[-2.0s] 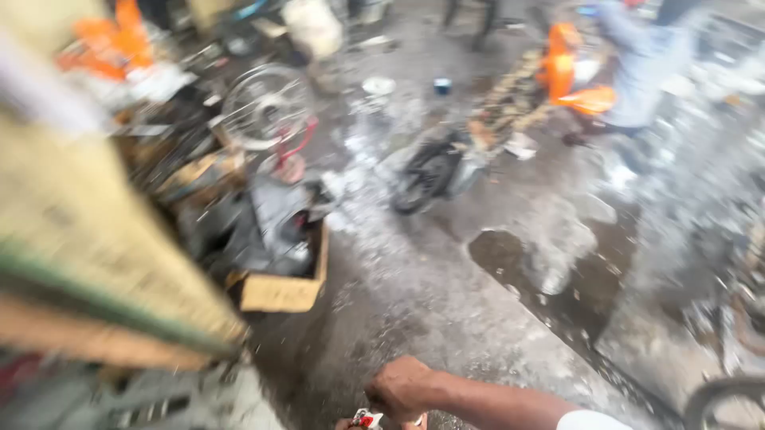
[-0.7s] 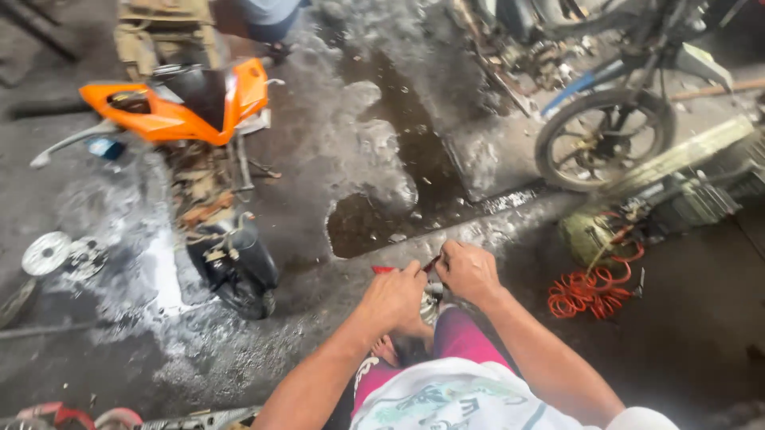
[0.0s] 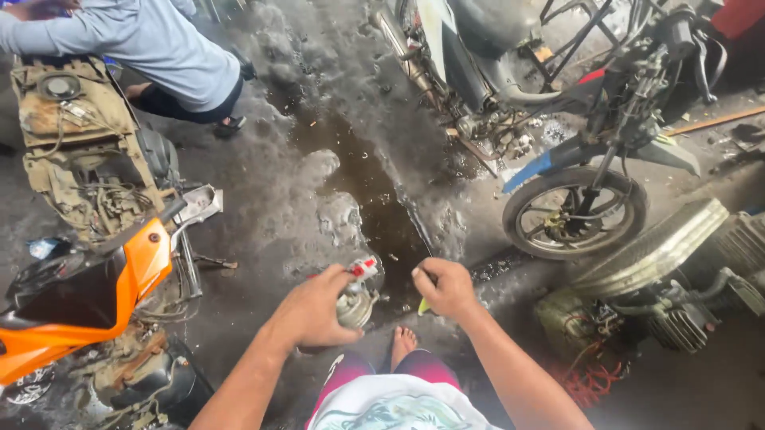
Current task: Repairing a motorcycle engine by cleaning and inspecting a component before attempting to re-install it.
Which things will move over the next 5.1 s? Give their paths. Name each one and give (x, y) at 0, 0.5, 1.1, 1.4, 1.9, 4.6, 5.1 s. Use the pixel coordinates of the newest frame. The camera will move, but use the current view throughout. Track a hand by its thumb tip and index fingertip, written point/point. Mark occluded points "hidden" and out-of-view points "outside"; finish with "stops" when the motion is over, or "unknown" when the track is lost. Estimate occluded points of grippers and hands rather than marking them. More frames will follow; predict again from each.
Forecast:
round metal water pump housing: (354, 306) (334, 145) (350, 3) outside outside outside outside
red and white sealant package: (365, 268) (347, 108) outside outside outside outside outside
striped black, white and lime rag: (424, 305) (395, 109) (399, 10) outside outside outside outside
left hand: (359, 341)/(353, 285) (337, 177)/(338, 126) (346, 19)/outside outside outside outside outside
right hand: (417, 275)/(417, 278) (372, 88)/(368, 79) outside outside outside outside outside

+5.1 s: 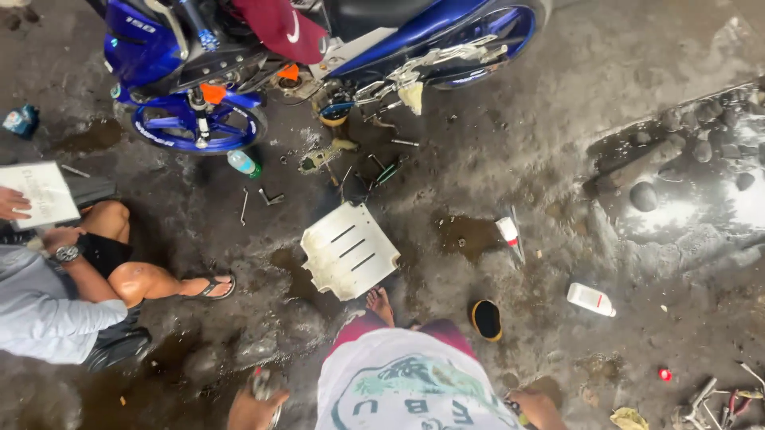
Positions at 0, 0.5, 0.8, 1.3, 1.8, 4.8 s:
round metal water pump housing: (265, 397) (275, 306) (279, 304) (334, 200) (385, 102) (374, 187)
red and white sealant package: (257, 375) (265, 277) (276, 268) (344, 163) (407, 66) (437, 125)
striped black, white and lime rag: (518, 413) (530, 349) (524, 298) (538, 176) (489, 319) hidden
left hand: (287, 388)/(261, 388) (291, 299)/(260, 289) (308, 280)/(281, 281) unknown
right hand: (510, 389)/(514, 399) (527, 348)/(527, 345) (518, 284)/(523, 294) (530, 155)/(531, 170) (500, 310)/(493, 315) (424, 133)/(426, 137)

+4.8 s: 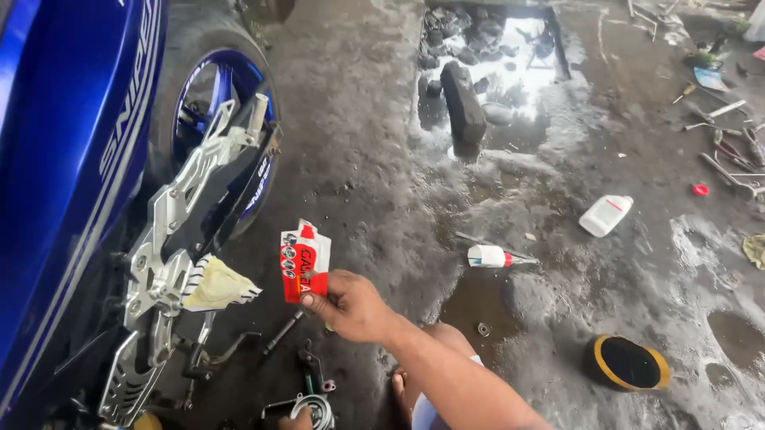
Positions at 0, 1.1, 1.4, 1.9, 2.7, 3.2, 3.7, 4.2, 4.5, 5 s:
red and white sealant package: (305, 264) (243, 359) (241, 363) (253, 375) (265, 376) (266, 382) (267, 390) (261, 394) stops
left hand: (298, 405)/(292, 407) (258, 393)/(261, 374) (247, 395)/(255, 384) (253, 385)/(257, 372) (251, 384)/(254, 372) (253, 379)/(252, 377) (256, 381)/(258, 381) (251, 382)/(251, 376) (252, 385)/(252, 387) (250, 384)/(252, 384)
right hand: (305, 300)/(313, 301) (258, 395)/(254, 396) (249, 406)/(282, 384) (259, 390)/(288, 398) (263, 384)/(264, 377) (267, 377)/(279, 381) (257, 383)/(281, 375) (261, 382)/(284, 373) (262, 385)/(286, 378) (263, 386)/(286, 380)

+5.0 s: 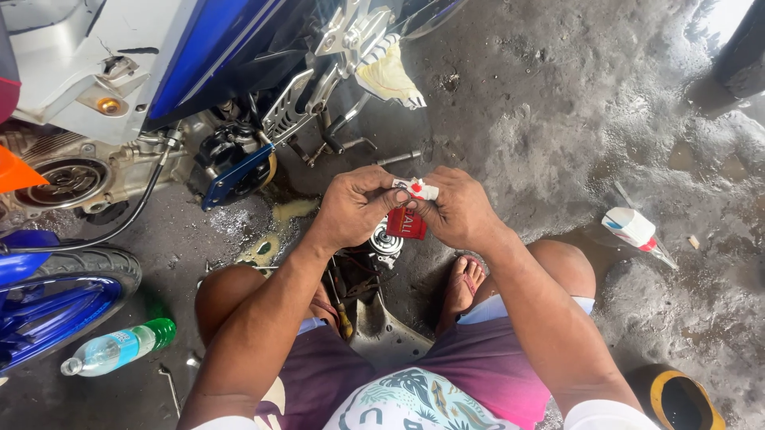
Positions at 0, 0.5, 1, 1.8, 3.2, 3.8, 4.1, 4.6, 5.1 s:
red and white sealant package: (410, 208) (369, 189) (369, 185) (387, 167) (342, 234) stops
striped black, white and lime rag: hidden (450, 180) (456, 213) (443, 240) (470, 183) (521, 172) (500, 155) (506, 168) (479, 176)
left hand: (408, 190)/(408, 191) (372, 180)/(375, 172) (385, 173)/(383, 163) (399, 165)/(398, 159) (468, 168)/(467, 152) (535, 176)/(522, 157) (492, 167)/(487, 161) (516, 186)/(475, 137) (488, 184)/(467, 147)
right hand: (409, 199)/(424, 207) (443, 197)/(444, 162) (451, 162)/(434, 171) (436, 211)/(410, 155) (560, 121)/(544, 100) (555, 132)/(562, 102) (554, 124)/(555, 101) (540, 132)/(551, 110) (538, 135)/(538, 117)

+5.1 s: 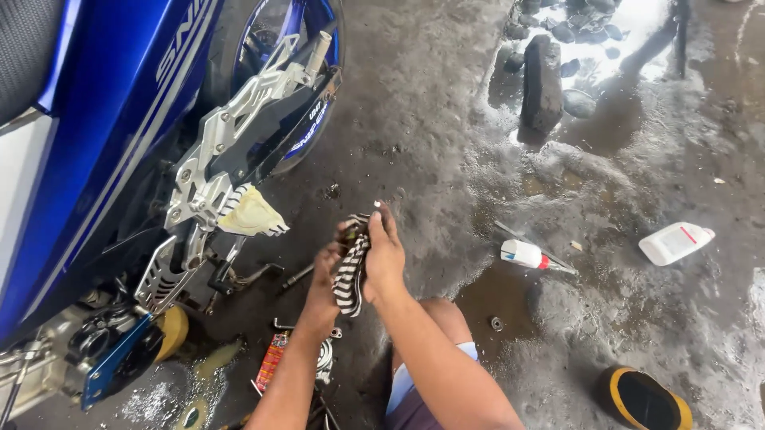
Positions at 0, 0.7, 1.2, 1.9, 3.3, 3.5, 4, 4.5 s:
striped black, white and lime rag: (351, 265) (367, 256) (377, 253) (332, 284) (377, 258) (369, 267) (355, 258) (354, 256)
left hand: (361, 269)/(338, 245) (358, 313)/(366, 292) (366, 331)/(383, 308) (324, 291)/(319, 271) (334, 369)/(285, 367) (342, 368)/(296, 362) (340, 361)/(292, 348) (332, 355)/(299, 351)
right hand: (377, 219)/(377, 205) (379, 219)/(384, 204) (389, 211)/(390, 204) (319, 240)/(332, 205) (369, 212)/(379, 213) (366, 217)/(367, 225) (341, 228)/(351, 216) (347, 225)/(355, 198)

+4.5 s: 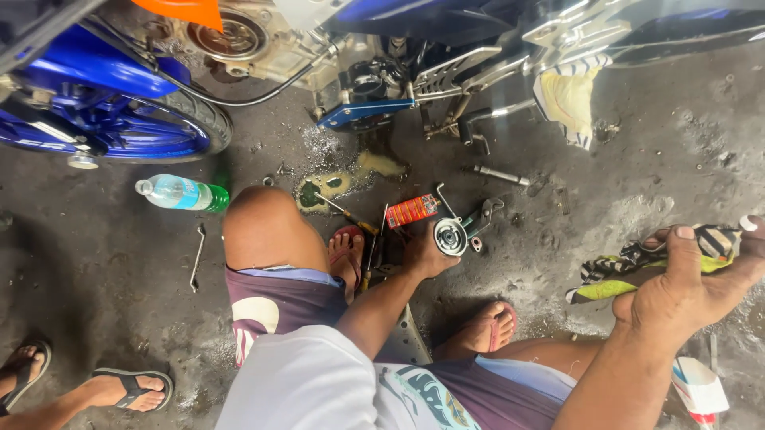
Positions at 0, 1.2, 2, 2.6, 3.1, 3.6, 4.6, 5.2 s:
round metal water pump housing: (449, 238) outside (464, 379) (532, 186) (523, 181) (522, 186) (563, 222) (564, 223)
striped black, white and lime rag: (639, 263) (650, 283) (621, 374) (593, 246) (570, 259) (615, 258) (587, 264) (588, 266)
left hand: (459, 261)/(438, 228) (566, 384)/(589, 305) (408, 262)/(495, 220) (502, 177)/(513, 138) (508, 174)/(515, 140) (505, 177)/(514, 139) (537, 226)/(542, 181) (541, 228)/(545, 182)
right hand: (686, 235)/(742, 221) (712, 294)/(641, 266) (671, 335)/(736, 310) (597, 238)/(636, 196) (549, 243)/(575, 212) (578, 235)/(612, 199) (554, 249)/(584, 209) (554, 248)/(582, 207)

